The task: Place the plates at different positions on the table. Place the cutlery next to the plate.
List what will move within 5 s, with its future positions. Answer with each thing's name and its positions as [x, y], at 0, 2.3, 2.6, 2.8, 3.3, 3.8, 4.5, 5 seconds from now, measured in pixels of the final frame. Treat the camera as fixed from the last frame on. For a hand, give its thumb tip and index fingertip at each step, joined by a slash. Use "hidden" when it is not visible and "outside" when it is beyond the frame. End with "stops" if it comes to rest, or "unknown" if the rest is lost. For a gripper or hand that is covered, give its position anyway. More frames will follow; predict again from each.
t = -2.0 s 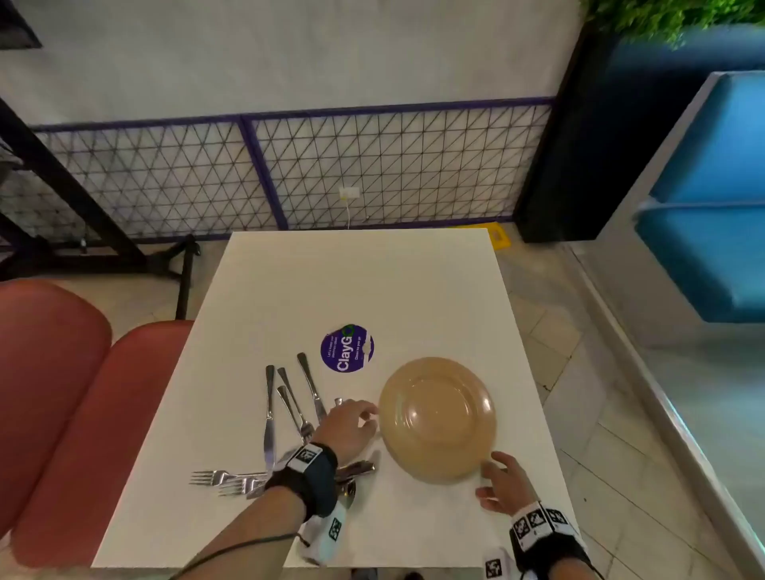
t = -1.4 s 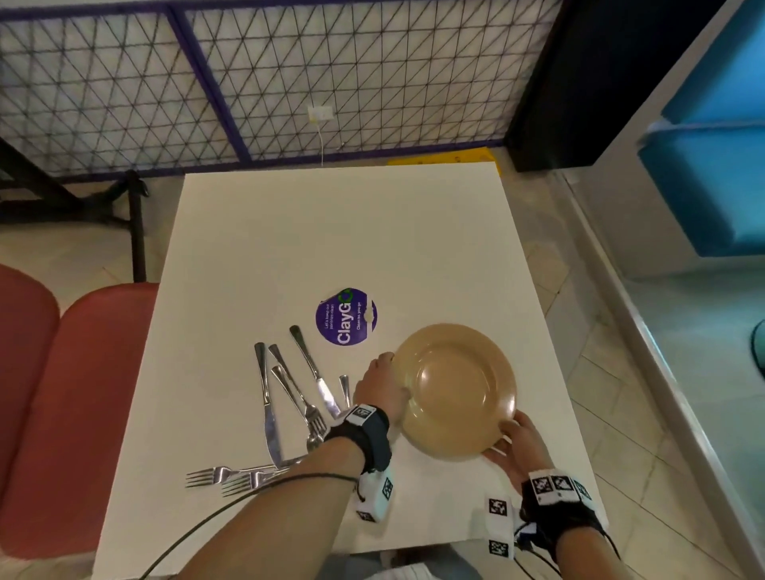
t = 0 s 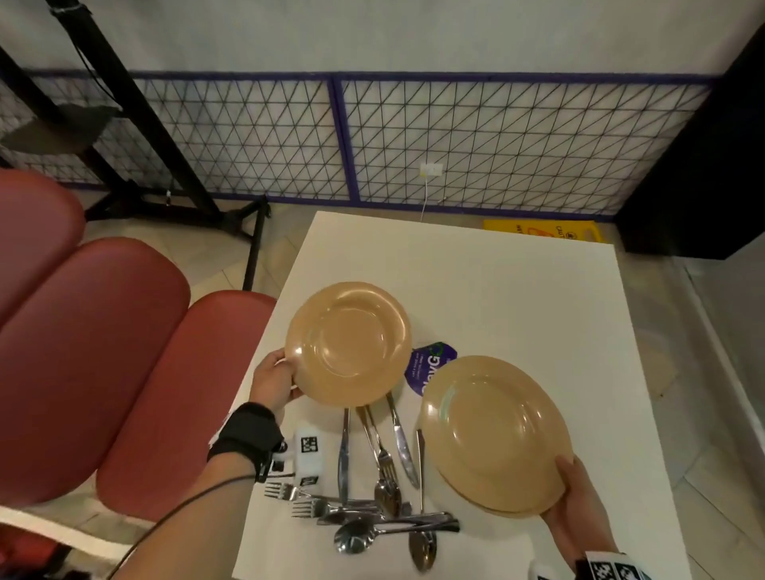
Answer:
tan plate: [349, 343] [309, 341] stops
tan plate: [495, 433] hidden [455, 260] stops
tan plate: [493, 442] hidden [553, 437] [554, 426] [592, 415] stops

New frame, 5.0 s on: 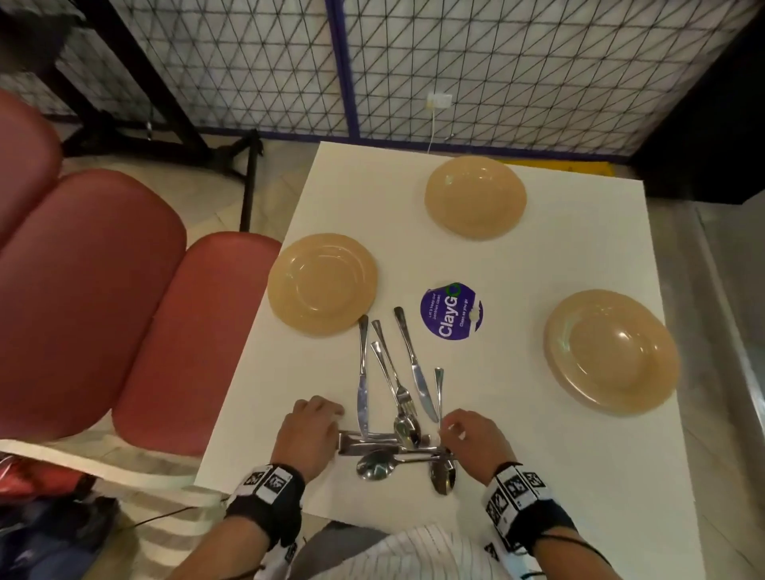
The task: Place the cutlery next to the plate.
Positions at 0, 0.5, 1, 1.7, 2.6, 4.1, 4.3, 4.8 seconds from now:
silver table knife: [362, 377] [358, 377] [355, 397] [320, 391] [286, 351] [299, 367] stops
silver spoon: [394, 395] [394, 395] [394, 395] [379, 405] [337, 390] [293, 343] stops
left hand: [333, 420]/[344, 410] [346, 378]/[370, 371] [345, 402]/[355, 403] [292, 402]/[327, 396] [293, 356]/[303, 343] [293, 376]/[311, 364] stops
right hand: [443, 428]/[439, 429] [407, 392]/[414, 395] [395, 395]/[419, 404] [404, 452]/[414, 457] [387, 394]/[383, 393] [337, 369]/[332, 353] [342, 366]/[336, 353] [348, 352]/[338, 344]

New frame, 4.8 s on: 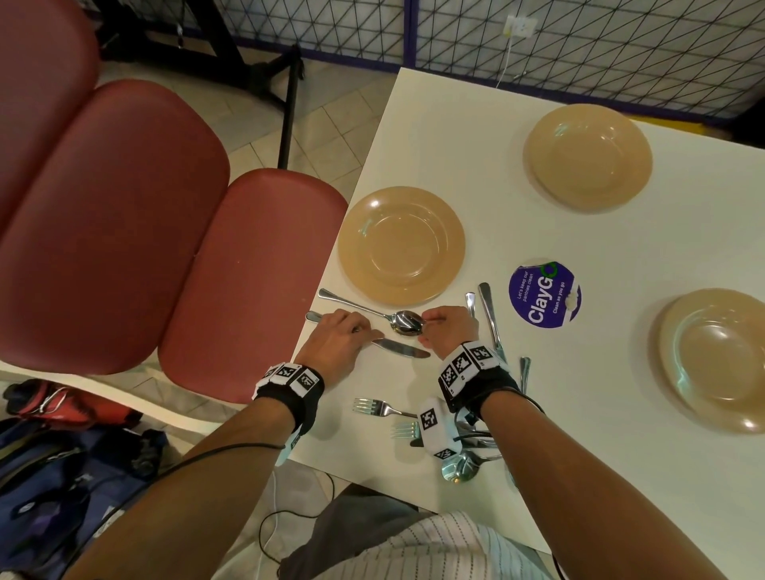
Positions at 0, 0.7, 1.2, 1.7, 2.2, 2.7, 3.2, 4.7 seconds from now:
silver fork: [471, 306] [471, 306] [471, 306] hidden hidden hidden hidden [419, 181]
left hand: [360, 345]/[382, 333] [361, 346]/[382, 336] [458, 366]/[474, 358] unknown
right hand: [426, 328]/[419, 319] [451, 338]/[443, 330] [571, 513]/[566, 510] unknown

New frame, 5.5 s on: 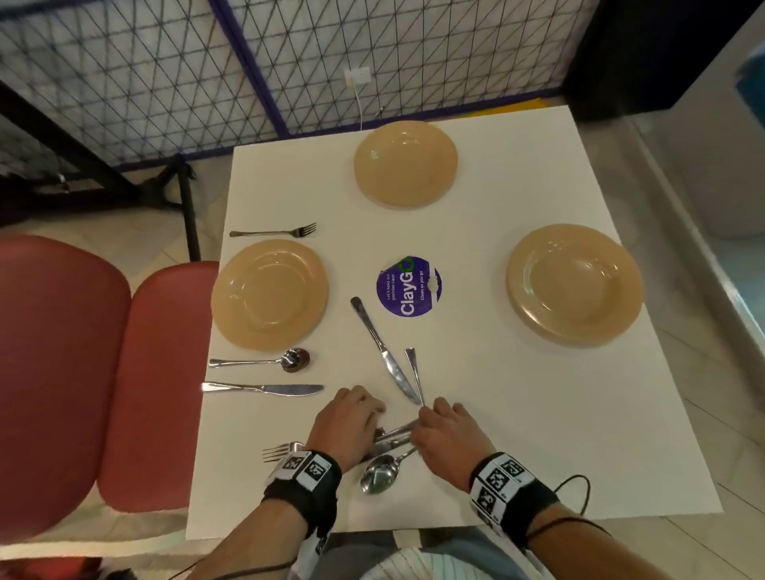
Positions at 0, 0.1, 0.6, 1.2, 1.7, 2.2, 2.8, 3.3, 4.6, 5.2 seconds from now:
silver table knife: [388, 444] [388, 444] [405, 437] [395, 400] [362, 299] [299, 191] [293, 163] [311, 170] stops
silver spoon: [402, 458] [402, 458] [423, 451] [445, 439] [391, 297] [340, 182] [326, 155] stops
left hand: [377, 408]/[386, 404] [380, 411]/[389, 408] [406, 440]/[400, 434] [398, 412]/[392, 423] [378, 320]/[375, 329] [305, 208]/[316, 209] [302, 157]/[298, 154] [323, 168]/[317, 162] [318, 159]/[315, 155] [317, 160]/[315, 159]
right hand: [428, 461]/[424, 454] [429, 462]/[426, 455] [432, 448]/[421, 434] [469, 416]/[450, 423] [411, 292]/[404, 284] [337, 203]/[333, 209] [327, 169]/[337, 166] [333, 165]/[342, 157] stops

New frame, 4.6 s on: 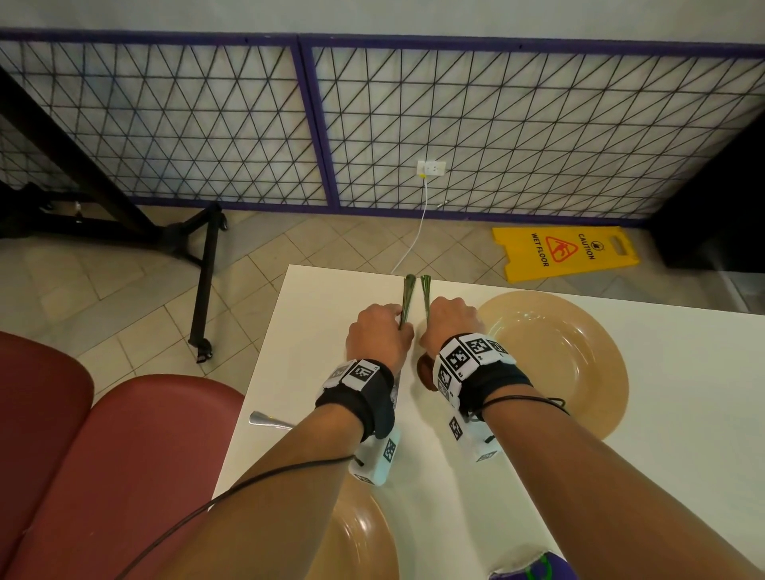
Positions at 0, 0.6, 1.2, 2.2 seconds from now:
silver table knife: [400, 331] [401, 333] [402, 335] [445, 434]
silver spoon: [427, 331] [431, 333] [432, 336] [485, 427]
left hand: [409, 320]/[402, 307] [408, 321]/[402, 312] [409, 321]/[401, 318] outside
right hand: [431, 328]/[438, 316] [432, 332]/[439, 319] [429, 323]/[447, 311] outside

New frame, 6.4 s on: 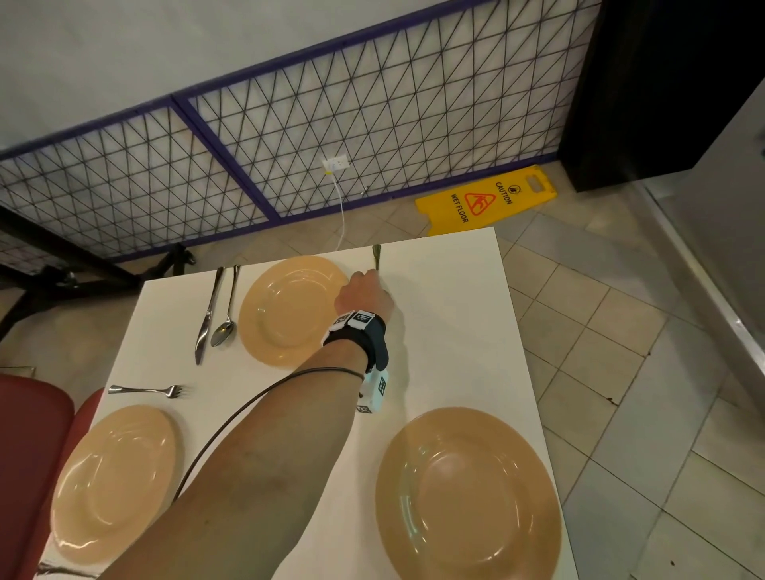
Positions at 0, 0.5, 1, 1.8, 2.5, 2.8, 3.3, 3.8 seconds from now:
silver table knife: hidden [219, 556] [219, 556] [232, 573] outside [284, 574] [342, 468] [403, 352]
silver spoon: hidden hidden outside outside outside outside [377, 540] [461, 402]
left hand: [380, 289]/[376, 278] [391, 422]/[400, 411] outside outside/[213, 575] outside outside [321, 530]/[330, 520] [404, 362]/[408, 357]

